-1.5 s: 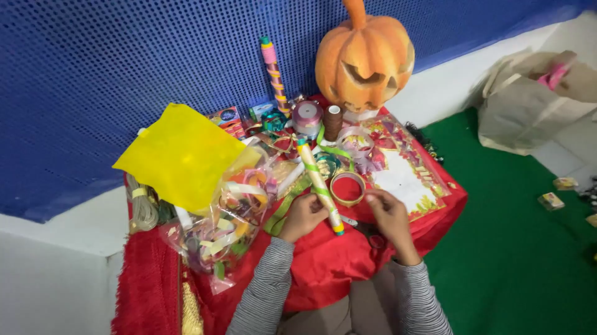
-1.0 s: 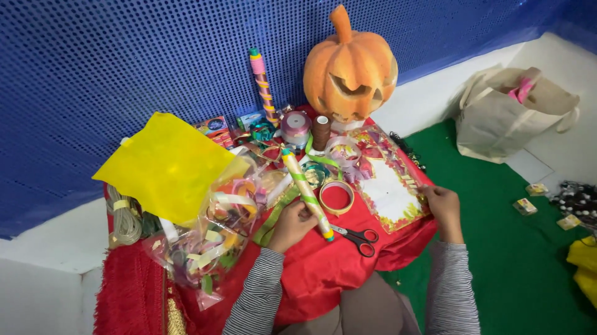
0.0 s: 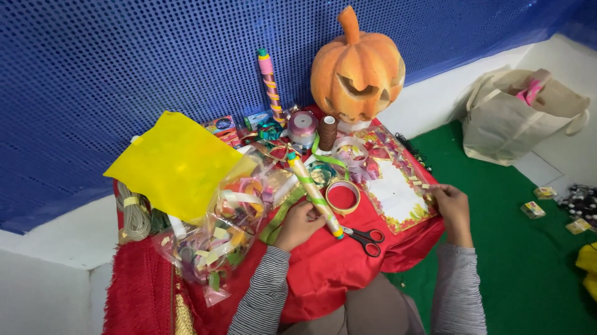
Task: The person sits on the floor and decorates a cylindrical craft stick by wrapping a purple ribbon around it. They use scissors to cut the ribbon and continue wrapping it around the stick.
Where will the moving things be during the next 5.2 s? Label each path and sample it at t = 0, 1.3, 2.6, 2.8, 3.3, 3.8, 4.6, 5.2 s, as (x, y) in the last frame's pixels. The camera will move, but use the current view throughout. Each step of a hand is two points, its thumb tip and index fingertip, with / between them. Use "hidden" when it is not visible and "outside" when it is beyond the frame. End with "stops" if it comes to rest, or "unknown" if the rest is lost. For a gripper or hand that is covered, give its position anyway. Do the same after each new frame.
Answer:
small piece of tape: (427, 186) (337, 223) (336, 220) (335, 220) (334, 221) stops
right hand: (430, 190)/(430, 190) (346, 221)/(345, 220) (342, 219)/(343, 220) (341, 219)/(343, 221) (337, 222)/(342, 219) (337, 222)/(339, 217) (342, 217)/(339, 214) (338, 221)/(339, 215)

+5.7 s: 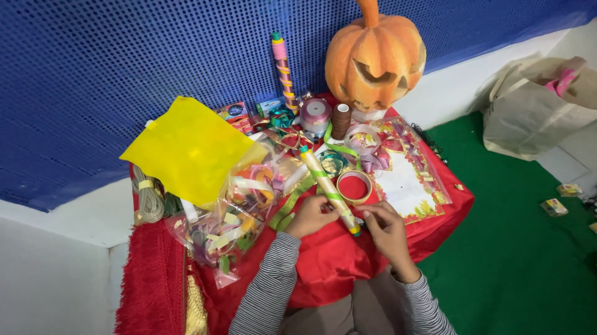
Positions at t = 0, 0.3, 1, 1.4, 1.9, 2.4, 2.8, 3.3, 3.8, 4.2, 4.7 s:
cream craft stick with green spiral and yellow ends: (329, 191) (329, 189) (328, 190) (329, 193) (353, 179) (346, 181) (341, 184) (341, 181) (342, 179) (341, 178) (337, 182)
left hand: (340, 215)/(337, 210) (341, 212)/(337, 209) (342, 207)/(339, 207) (344, 206)/(340, 211) (328, 191)/(341, 190) (348, 215)/(346, 197) (352, 217)/(350, 205) (350, 215)/(347, 206) (351, 211)/(349, 205) (350, 209)/(345, 201) (345, 208)/(342, 203)
right hand: (364, 212)/(355, 205) (357, 217)/(348, 209) (345, 229)/(352, 206) (349, 221)/(354, 207) (379, 206)/(372, 206) (370, 209)/(360, 210) (365, 210)/(355, 214) (364, 209)/(354, 214) (363, 208)/(357, 212) (361, 205)/(355, 202) (353, 213)/(358, 199)

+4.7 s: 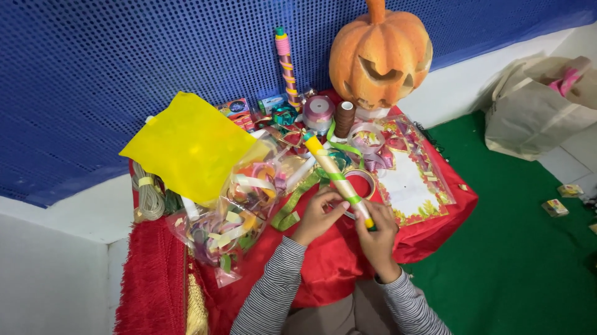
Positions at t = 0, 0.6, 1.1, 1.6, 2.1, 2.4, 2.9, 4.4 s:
cream craft stick with green spiral and yellow ends: (340, 181) (339, 182) (323, 189) (317, 199) (317, 200) (318, 200) (320, 200) (320, 226)
purple ribbon: (375, 157) (375, 157) (375, 157) (375, 157) (375, 157) (375, 157) (376, 159) (359, 157)
left hand: (348, 207)/(344, 202) (350, 214)/(343, 201) (308, 178)/(301, 166) (316, 181)/(313, 179) (313, 182)/(313, 179) (308, 180)/(311, 180) (314, 178)/(315, 179) (330, 201)/(329, 202)
right hand: (356, 212)/(361, 198) (361, 210)/(363, 200) (348, 219)/(347, 211) (345, 219)/(345, 203) (368, 209)/(368, 195) (386, 202)/(387, 189) (383, 167)/(384, 161) (373, 140)/(375, 135)

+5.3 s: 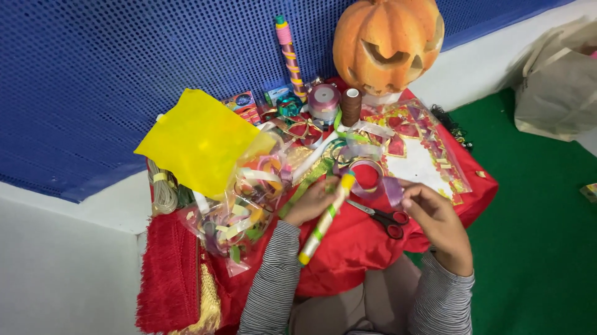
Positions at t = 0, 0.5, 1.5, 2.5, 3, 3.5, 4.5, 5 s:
cream craft stick with green spiral and yellow ends: (327, 218) (331, 238) (340, 230) (334, 217) (324, 211) (329, 214) (327, 205) (327, 214)
purple ribbon: (376, 189) (363, 211) (384, 264) (451, 242) (369, 275) (354, 247) (382, 225) (364, 231)
left hand: (338, 195)/(338, 179) (352, 220)/(349, 187) (355, 212)/(358, 182) (348, 197)/(352, 183) (331, 194)/(344, 191) (336, 199)/(349, 191) (332, 187)/(339, 174) (331, 195)/(349, 188)
right hand: (405, 202)/(404, 206) (375, 221)/(371, 222) (448, 326)/(441, 326) (569, 286)/(560, 278) (461, 315)/(446, 303) (384, 186)/(379, 179) (382, 199)/(380, 191) (369, 201)/(363, 189)

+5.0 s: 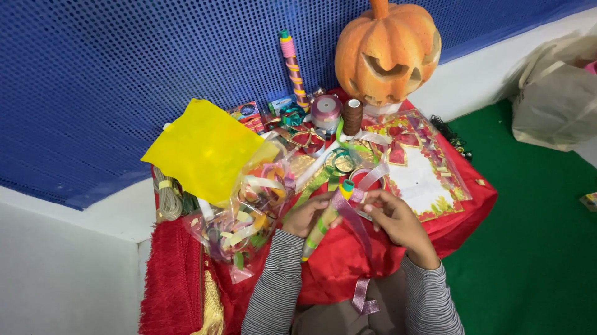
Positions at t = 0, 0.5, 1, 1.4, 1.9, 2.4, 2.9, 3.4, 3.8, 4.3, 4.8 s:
cream craft stick with green spiral and yellow ends: (326, 221) (328, 215) (332, 213) (332, 213) (333, 213) (333, 214) (333, 210) (328, 206) (329, 207) (345, 213) (343, 222)
purple ribbon: (364, 237) (374, 233) (391, 222) (395, 228) (366, 239) (366, 235) (369, 228) (392, 219) (393, 217) (378, 236) (378, 237)
left hand: (331, 202)/(349, 195) (333, 199)/(342, 184) (346, 203)/(345, 177) (344, 201)/(342, 176) (341, 199)/(345, 177) (345, 202)/(348, 181) (347, 204)/(346, 175) (341, 197)/(336, 169) (343, 197)/(338, 170) (362, 215)/(357, 181) (362, 220)/(364, 207)
right hand: (368, 208)/(362, 196) (364, 221)/(362, 216) (384, 204)/(377, 201) (384, 205)/(377, 203) (361, 244)/(350, 214) (358, 243)/(350, 198) (364, 233)/(355, 196) (390, 212)/(387, 182) (394, 208)/(388, 181) (370, 204)/(376, 185) (369, 208)/(369, 188)

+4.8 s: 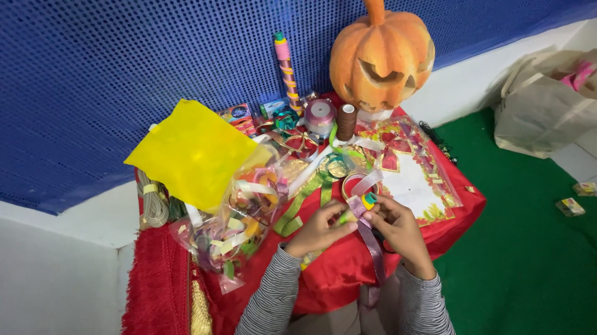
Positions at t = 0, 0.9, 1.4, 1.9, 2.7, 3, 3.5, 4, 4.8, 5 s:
cream craft stick with green spiral and yellow ends: (338, 229) (334, 236) (335, 231) (325, 230) (320, 229) (322, 230) (323, 230) (321, 229) (314, 223) (312, 223)
left hand: (357, 228)/(358, 213) (350, 219)/(351, 233) (354, 226)/(357, 225) (348, 219)/(348, 214) (343, 212)/(343, 210) (348, 218)/(347, 213) (348, 218)/(348, 214) (343, 217)/(344, 215) (332, 200)/(332, 204) (328, 196)/(329, 200)
right hand: (363, 215)/(364, 194) (363, 233)/(364, 203) (363, 227)/(360, 222) (370, 217)/(367, 210) (371, 217)/(367, 212) (370, 218)/(366, 213) (373, 215)/(370, 211) (370, 218)/(367, 213) (386, 213)/(381, 218) (405, 212)/(401, 214)

